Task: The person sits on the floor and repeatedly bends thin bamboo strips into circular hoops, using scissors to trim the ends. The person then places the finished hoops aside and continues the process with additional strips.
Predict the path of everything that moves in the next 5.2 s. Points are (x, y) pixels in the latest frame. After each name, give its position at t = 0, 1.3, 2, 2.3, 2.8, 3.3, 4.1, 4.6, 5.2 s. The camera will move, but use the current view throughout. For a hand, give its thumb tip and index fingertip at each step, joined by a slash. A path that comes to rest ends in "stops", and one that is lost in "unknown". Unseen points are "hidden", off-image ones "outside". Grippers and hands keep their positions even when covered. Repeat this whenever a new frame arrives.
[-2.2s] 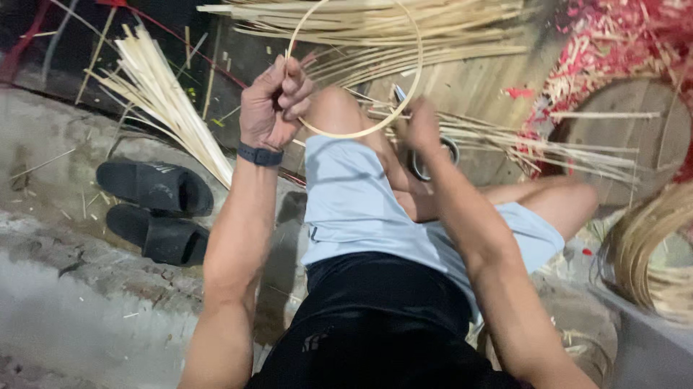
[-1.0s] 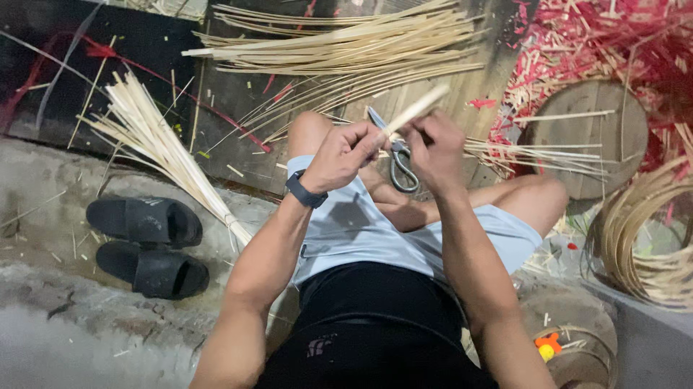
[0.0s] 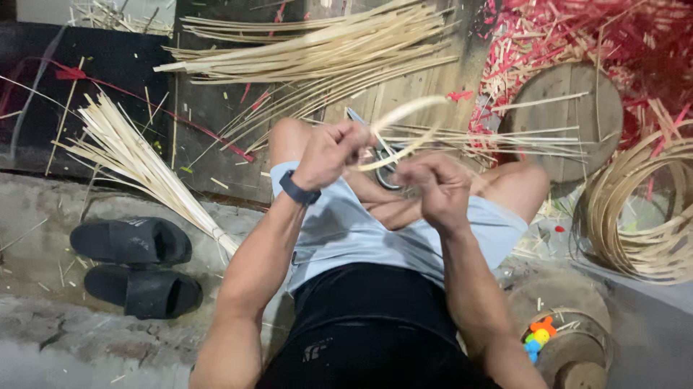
bamboo strip hoop: (401, 132) (445, 182) (443, 177) (400, 110) (426, 125) (432, 147) (360, 196) (378, 167) (340, 150)
left hand: (369, 135)/(377, 146) (399, 180)/(407, 182) (385, 175)/(386, 180) (373, 148)/(380, 145) (383, 136)/(383, 122) (376, 143)/(381, 143) (373, 152)/(379, 162) (351, 129)/(347, 131) (323, 156)/(331, 148)
right hand: (414, 154)/(410, 166) (391, 119)/(381, 129) (397, 129)/(393, 137) (395, 144)/(397, 136) (411, 134)/(404, 134) (388, 142)/(388, 140) (392, 162)/(399, 157) (430, 148)/(431, 138) (322, 157)/(323, 168)

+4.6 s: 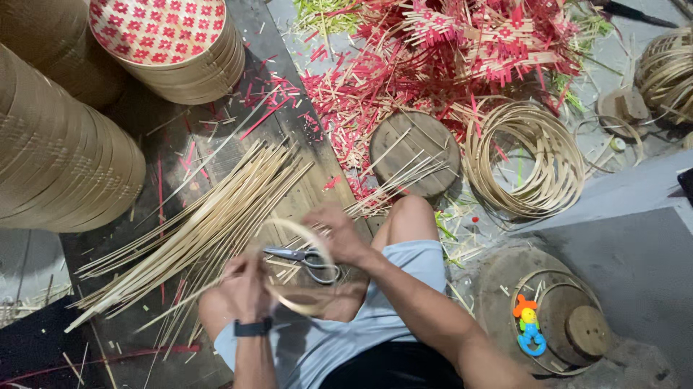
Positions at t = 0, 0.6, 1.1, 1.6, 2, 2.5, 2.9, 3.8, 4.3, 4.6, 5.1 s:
bamboo strip hoop: (295, 267) (254, 277) (253, 286) (141, 285) (320, 311) (326, 332) (328, 328) (286, 233) (287, 240) (286, 218) (295, 232)
left hand: (253, 255)/(251, 259) (240, 293)/(240, 283) (228, 291)/(225, 283) (198, 294)/(189, 294) (270, 282)/(274, 280) (263, 274)/(299, 291) (264, 271)/(294, 295) (230, 216)/(245, 233) (231, 213)/(244, 236) (225, 230)/(247, 244) (236, 219)/(252, 239)
right hand: (310, 231)/(306, 224) (246, 292)/(253, 300) (280, 335)/(291, 335) (341, 231)/(337, 235) (282, 285)/(277, 273) (293, 315)/(293, 309) (294, 307)/(292, 301) (314, 183)/(308, 203) (285, 178)/(305, 193) (307, 165)/(316, 186) (305, 177)/(318, 198)

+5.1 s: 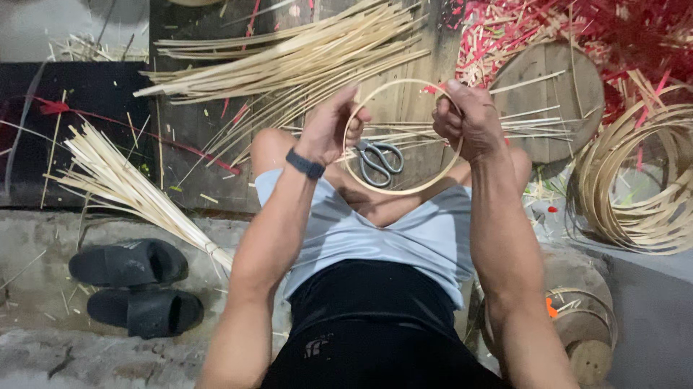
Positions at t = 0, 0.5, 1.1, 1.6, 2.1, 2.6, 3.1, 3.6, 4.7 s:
bamboo strip hoop: (403, 136) (381, 153) hidden hidden hidden hidden hidden hidden hidden
flat bamboo strip: hidden hidden hidden (298, 104) (322, 83) (359, 121) (315, 166) (268, 204) (272, 196)
long thin bamboo strip: hidden hidden hidden (314, 41) (290, 70) (235, 126) stops
left hand: (352, 87)/(356, 118) (345, 104)/(340, 129) (270, 134)/(260, 125) (231, 100)/(227, 95) (238, 164)/(241, 163) (247, 204)/(248, 202) (156, 240)/(155, 226) (112, 231)/(123, 216) (274, 179)/(270, 186)
right hand: (454, 81)/(451, 113) (421, 118)/(424, 127) (455, 65)/(448, 75) (423, 97)/(414, 107) (412, 82)/(393, 92) (442, 65)/(473, 41) (411, 72)/(441, 45) (333, 96)/(343, 60) (281, 183)/(273, 169)

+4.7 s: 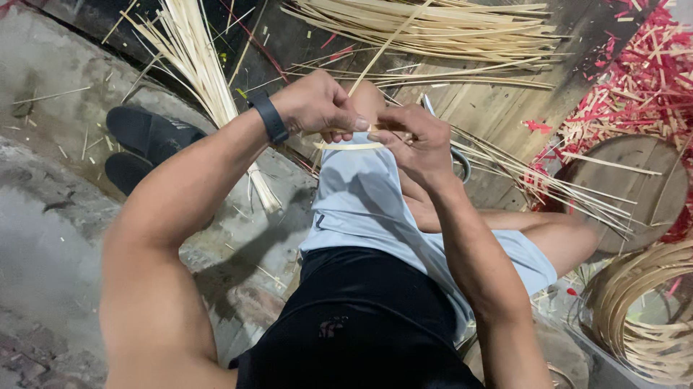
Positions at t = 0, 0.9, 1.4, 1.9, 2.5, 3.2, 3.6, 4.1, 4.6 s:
flat bamboo strip: (355, 140) (428, 109) (474, 61) (473, 55) (486, 110) (436, 124) (377, 37) (522, 48) (539, 177)
left hand: (367, 126)/(354, 130) (406, 87)/(414, 102) (424, 93)/(432, 97) (426, 91)/(433, 91) (450, 124)/(455, 122) (419, 189)/(414, 171) (372, 130)/(374, 129) (475, 135)/(480, 122) (485, 173)/(487, 179)
right hand: (373, 134)/(378, 117) (451, 94)/(461, 99) (525, 117)/(525, 103) (488, 138)/(490, 134) (473, 108)/(483, 104) (492, 156)/(487, 152) (450, 142)/(454, 127) (523, 189)/(515, 177) (477, 112)/(473, 127)

